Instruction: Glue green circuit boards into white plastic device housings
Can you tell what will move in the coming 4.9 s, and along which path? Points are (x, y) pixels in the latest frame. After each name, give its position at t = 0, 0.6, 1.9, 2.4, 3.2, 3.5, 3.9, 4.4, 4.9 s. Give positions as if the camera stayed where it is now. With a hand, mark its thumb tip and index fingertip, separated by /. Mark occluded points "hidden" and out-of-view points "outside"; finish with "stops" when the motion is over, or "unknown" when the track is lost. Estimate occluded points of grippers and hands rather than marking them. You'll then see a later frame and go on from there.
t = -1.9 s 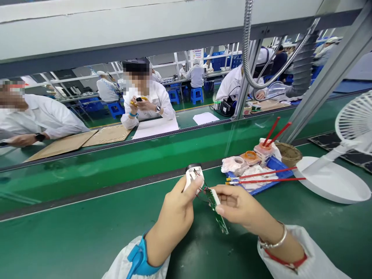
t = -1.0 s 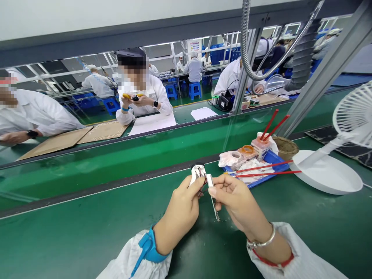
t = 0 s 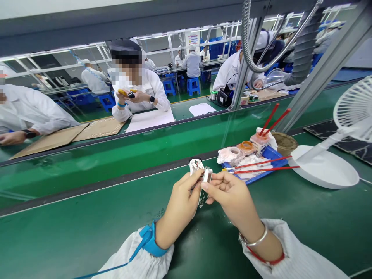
white plastic device housing: (196, 172) (201, 192) (200, 189) (201, 194) (204, 195) (203, 194) (206, 194) (203, 197) (202, 192)
left hand: (201, 181)/(209, 171) (198, 174)/(188, 156) (201, 175)/(192, 158) (197, 175)/(197, 161) (202, 177)/(203, 164) (203, 178)/(205, 165) (204, 180)/(202, 165) (199, 172)/(198, 164) (202, 176)/(198, 167)
right hand: (201, 183)/(206, 180) (205, 182)/(209, 178) (203, 189)/(202, 180) (204, 185)/(212, 173) (206, 177)/(204, 166) (206, 180)/(201, 165) (208, 180)/(202, 166) (198, 198)/(200, 164) (197, 194)/(199, 163)

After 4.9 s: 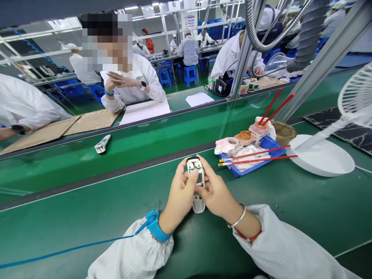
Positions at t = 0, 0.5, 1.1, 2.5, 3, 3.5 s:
white plastic device housing: (196, 184) (193, 188) (196, 190) (150, 138) stops
green circuit board: (196, 178) (193, 182) (194, 183) (150, 135) stops
left hand: (197, 168)/(194, 158) (194, 161)/(193, 158) (192, 169)/(194, 164) (150, 125)/(150, 127) (183, 206)/(183, 249) (218, 212)/(199, 239)
right hand: (193, 186)/(195, 155) (191, 182)/(194, 158) (193, 188)/(195, 164) (191, 194)/(189, 193) (195, 225)/(189, 206) (191, 225)/(172, 213)

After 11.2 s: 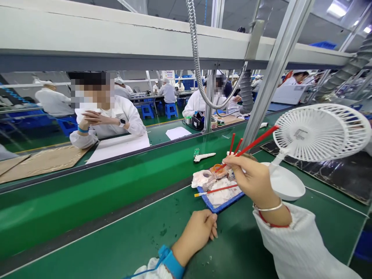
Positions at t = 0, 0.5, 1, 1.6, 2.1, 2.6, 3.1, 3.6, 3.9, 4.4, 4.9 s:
red-handled glue brush: (245, 150) (238, 149) (265, 143) (254, 163) (242, 184) (219, 204) (222, 198) (240, 180) (224, 169) (235, 189) (229, 188)
white plastic device housing: (205, 157) (205, 157) (192, 164) (132, 197) (99, 255) (114, 263) (116, 259) (113, 262) (117, 249) (128, 242) (135, 240)
green circuit board: (196, 153) (196, 153) (190, 154) (146, 180) (121, 232) (133, 253) (129, 257) (120, 266) (127, 248) (141, 237) (148, 237)
left hand: (218, 217)/(216, 230) (189, 167)/(189, 163) (185, 160)/(184, 161) (135, 185)/(128, 178) (132, 203)/(136, 200) (145, 208)/(149, 203) (145, 209)/(148, 205) (143, 208)/(147, 206) (142, 208)/(144, 203) (144, 206)/(146, 204) (148, 208)/(148, 204)
right hand: (236, 163)/(225, 163) (236, 161)/(225, 162) (249, 157)/(243, 154) unknown

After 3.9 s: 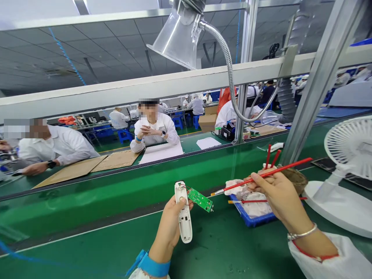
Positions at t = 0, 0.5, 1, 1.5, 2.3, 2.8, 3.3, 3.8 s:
red-handled glue brush: (261, 177) (275, 202) (267, 200) (273, 206) stops
white plastic device housing: (183, 212) (187, 212) (189, 215) (192, 217) (196, 221) (175, 185) (181, 166) (181, 166)
green circuit board: (201, 200) (205, 199) (207, 203) (213, 206) (225, 219) (187, 176) (198, 166) (207, 157)
white plastic device housing: (277, 146) (277, 146) (277, 146) (277, 146) (277, 146) (277, 146) (277, 146) (267, 146)
left hand: (188, 196)/(189, 195) (189, 197)/(189, 196) (191, 199)/(191, 197) (193, 201)/(195, 198) (199, 203)/(194, 189) (176, 174)/(175, 171) (197, 158)/(195, 157) (236, 155)/(230, 151)
right hand: (252, 174)/(258, 174) (266, 199)/(277, 208) (271, 200)/(286, 218) (248, 206)/(267, 224) (216, 202)/(208, 216) (232, 226)/(228, 236) (259, 202)/(250, 204) (269, 204)/(258, 205)

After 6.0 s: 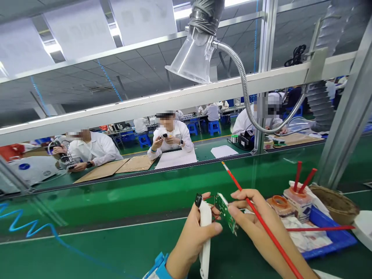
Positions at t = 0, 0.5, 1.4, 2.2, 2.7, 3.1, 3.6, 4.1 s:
red-handled glue brush: (262, 220) (249, 228) (266, 208) (267, 218) (265, 231) (267, 230) (265, 236) (287, 231)
white plastic device housing: (205, 236) (208, 237) (215, 223) (214, 220) (212, 220) (215, 219) (210, 221) (204, 215)
green circuit board: (226, 213) (229, 223) (234, 206) (234, 205) (230, 211) (232, 209) (228, 213) (224, 212)
left hand: (219, 223)/(210, 195) (220, 236)/(215, 202) (226, 229)/(213, 195) (211, 204)/(211, 194) (216, 209)/(211, 194) (217, 216)/(212, 192) (215, 209)/(218, 206) (207, 203)/(209, 194)
right hand: (231, 204)/(237, 199) (228, 216)/(232, 210) (233, 197)/(242, 198) (235, 195)/(241, 195) (231, 202)/(236, 200) (233, 200)/(238, 198) (228, 205)/(233, 203) (261, 206)/(251, 213)

